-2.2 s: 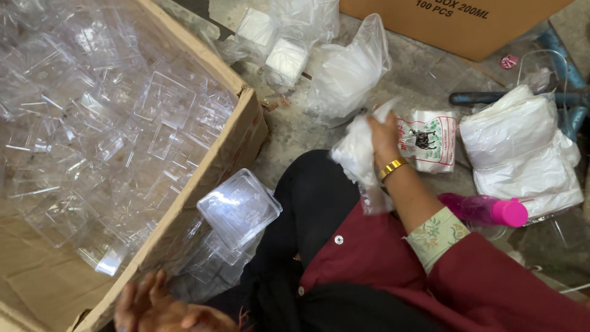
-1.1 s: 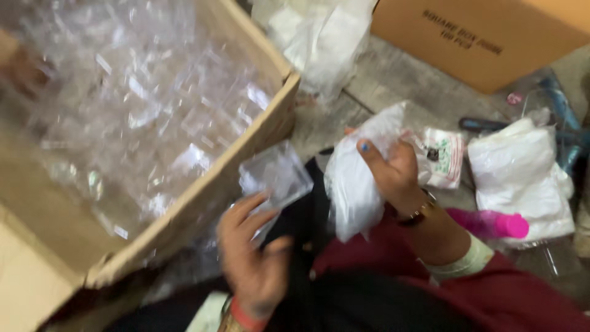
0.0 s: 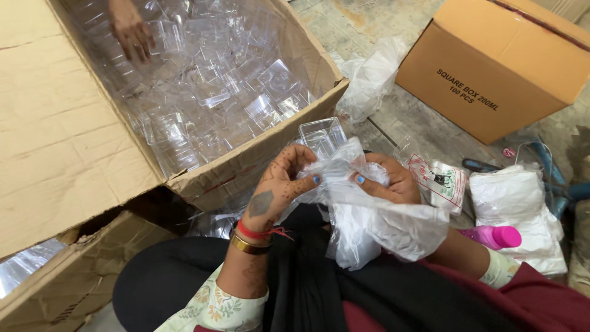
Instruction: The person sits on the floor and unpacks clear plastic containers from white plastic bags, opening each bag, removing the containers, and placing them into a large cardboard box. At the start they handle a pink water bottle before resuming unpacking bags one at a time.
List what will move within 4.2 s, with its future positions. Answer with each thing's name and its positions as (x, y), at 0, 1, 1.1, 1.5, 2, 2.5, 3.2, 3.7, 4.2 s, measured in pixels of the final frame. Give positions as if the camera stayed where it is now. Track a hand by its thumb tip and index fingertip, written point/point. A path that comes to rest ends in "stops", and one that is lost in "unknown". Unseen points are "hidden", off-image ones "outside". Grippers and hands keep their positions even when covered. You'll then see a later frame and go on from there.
bunch of white plastic bags: (373, 217) (362, 226) (360, 224) (377, 246) (363, 172) (358, 181) (341, 190) (355, 215) (390, 190)
thin translucent plastic bag: hidden hidden hidden (310, 200) (332, 143) (332, 150) (323, 152) (318, 187) (390, 125)
left hand: (321, 179)/(318, 158) (326, 168)/(325, 167) (330, 171)/(329, 174) (285, 160)/(299, 163) (306, 142)/(306, 134) (307, 144)/(288, 118) (289, 152)/(288, 130) (292, 152)/(296, 152) (295, 162)/(280, 147)
right hand: (360, 183)/(355, 164) (344, 183)/(337, 166) (342, 182)/(337, 168) (354, 210)/(338, 206) (350, 133)/(350, 123) (365, 145)/(355, 124) (339, 147)/(335, 138) (342, 172)/(337, 165) (397, 144)/(387, 147)

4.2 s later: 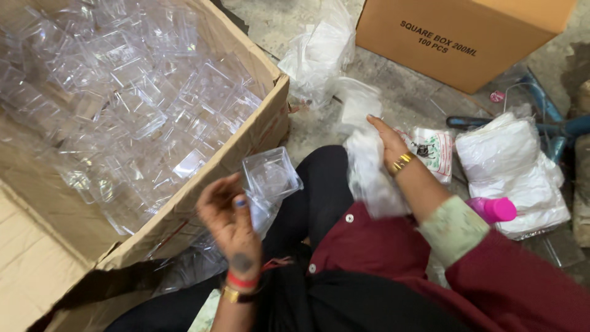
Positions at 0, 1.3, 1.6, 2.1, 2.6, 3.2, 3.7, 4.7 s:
bunch of white plastic bags: (372, 173) (331, 120) (355, 150) (321, 214) (320, 202) (315, 223) (323, 230) (328, 191)
right hand: (369, 122)/(359, 126) (319, 77)/(316, 76) (373, 108)/(365, 105) (320, 174)/(322, 170) (304, 172)/(312, 168) (307, 180)/(305, 172) (305, 187)/(297, 180) (299, 142)/(295, 133)

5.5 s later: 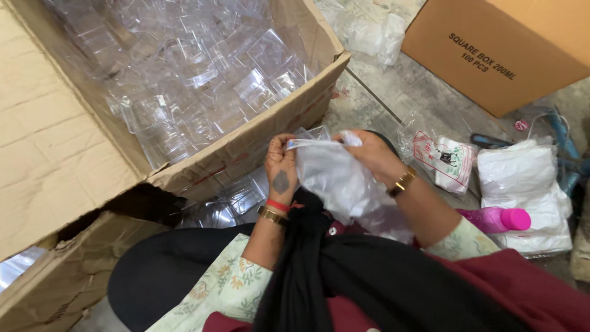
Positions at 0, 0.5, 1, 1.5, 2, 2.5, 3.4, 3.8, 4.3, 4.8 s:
bunch of white plastic bags: (360, 196) (388, 193) (364, 135) (330, 182) (334, 200) (359, 207) (348, 228) (363, 213) (352, 181) (336, 185)
thin translucent plastic bag: (323, 166) (349, 133) (359, 80) hidden hidden hidden hidden hidden hidden hidden
thin translucent plastic bag: hidden hidden hidden hidden hidden hidden (329, 170) (307, 182) (329, 153) (312, 162)
left hand: (291, 144)/(292, 139) (285, 152)/(276, 142) (253, 174)/(232, 162) (321, 181)/(307, 160) (316, 174)/(309, 171) (306, 169)/(309, 171) (304, 182)/(312, 172) (287, 168)/(297, 169) (307, 151)/(306, 145) (292, 159)/(288, 143)
right hand: (340, 149)/(334, 145) (383, 140)/(368, 137) (359, 98)/(359, 103) (342, 152)/(332, 146) (330, 161)/(327, 160) (355, 154)/(356, 171) (336, 175)/(327, 176) (349, 165)/(327, 175) (345, 132)/(345, 124) (339, 144)/(329, 129)

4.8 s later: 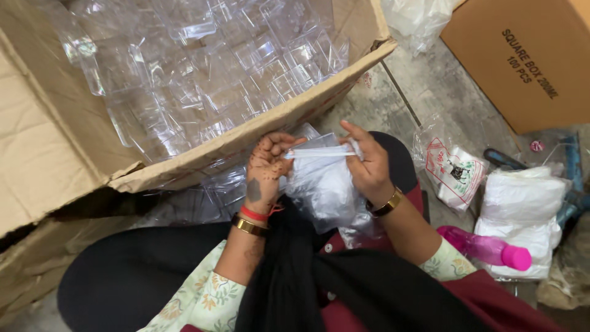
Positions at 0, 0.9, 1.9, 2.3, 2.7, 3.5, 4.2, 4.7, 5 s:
bunch of white plastic bags: (339, 198) (347, 191) (383, 121) (344, 175) (323, 207) (361, 208) (411, 222) (379, 187) (372, 188)
thin translucent plastic bag: (318, 171) (327, 159) (388, 70) stops
thin translucent plastic bag: hidden hidden hidden hidden hidden (294, 167) (343, 183) (326, 183) (325, 181)
left hand: (293, 159)/(291, 139) (284, 144)/(289, 141) (264, 172)/(226, 153) (291, 171)/(281, 148) (303, 167)/(299, 172) (253, 145)/(263, 148) (309, 176)/(311, 172) (302, 164)/(307, 169) (299, 164)/(303, 162)
right hand: (351, 151)/(344, 132) (336, 138)/(329, 135) (395, 82)/(387, 84) (364, 128)/(355, 120) (323, 161)/(318, 155) (347, 149)/(345, 159) (383, 160)/(377, 163) (348, 193)/(348, 193) (342, 188)/(341, 187)

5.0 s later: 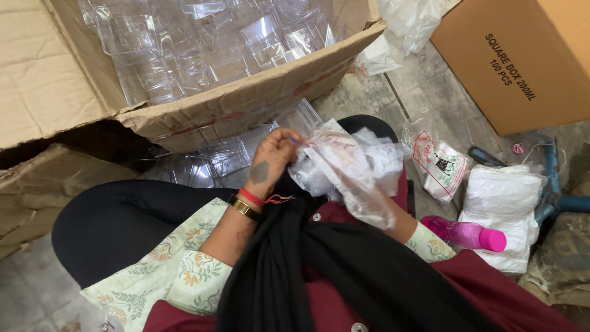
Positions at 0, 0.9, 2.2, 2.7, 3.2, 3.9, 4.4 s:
bunch of white plastic bags: (360, 166) (345, 166) (346, 158) (373, 128) (369, 134) (336, 174) (394, 94)
thin translucent plastic bag: (315, 159) (304, 153) (305, 152) (303, 129) (316, 149) (308, 146) (387, 65)
left hand: (292, 142)/(296, 140) (278, 136)/(281, 138) (278, 136)/(285, 137) (277, 131)/(274, 126) (280, 143)/(277, 130) (281, 126)/(282, 122) (226, 163)/(208, 148)
right hand: (331, 165)/(330, 164) (304, 161)/(300, 158) (337, 144)/(332, 137) (318, 108)/(314, 100) (324, 127)/(321, 125) (332, 150)/(322, 138) (405, 55)/(393, 47)

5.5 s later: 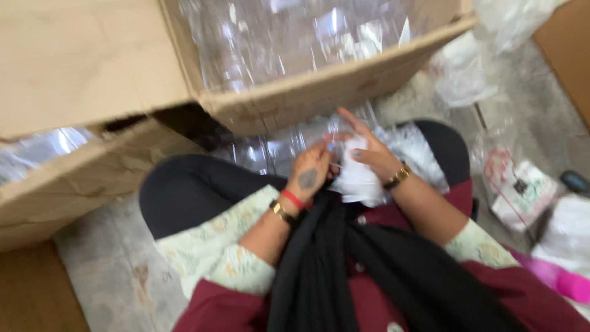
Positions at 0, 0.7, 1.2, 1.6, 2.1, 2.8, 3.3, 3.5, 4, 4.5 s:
bunch of white plastic bags: (364, 171) (412, 147) (426, 143) (396, 156) (363, 182) (381, 173) (384, 170) (384, 170) (380, 164) (389, 161)
clear square plastic container: hidden (406, 101) (423, 98) (368, 124) (330, 145) (319, 140) (330, 148) (328, 147) (316, 134) (351, 111)
clear plastic lid: hidden hidden hidden (228, 39) (303, 140) (303, 138) (318, 145) (317, 146) (306, 131) (347, 106)
left hand: (328, 147)/(333, 147) (272, 50)/(251, 39) (263, 74)/(251, 69) (232, 51)/(229, 42) (295, 152)/(291, 119) (319, 169)/(296, 109) (330, 183)/(318, 123) (329, 183)/(318, 123) (314, 149)/(292, 111) (280, 126)/(278, 119)
right hand: (357, 152)/(342, 111) (446, 96)/(398, 73) (466, 90)/(410, 63) (409, 114)/(355, 99) (334, 171)/(337, 120) (330, 171)/(335, 121) (328, 180)/(332, 127) (327, 180)/(341, 126) (330, 149)/(336, 121) (368, 124)/(368, 112)

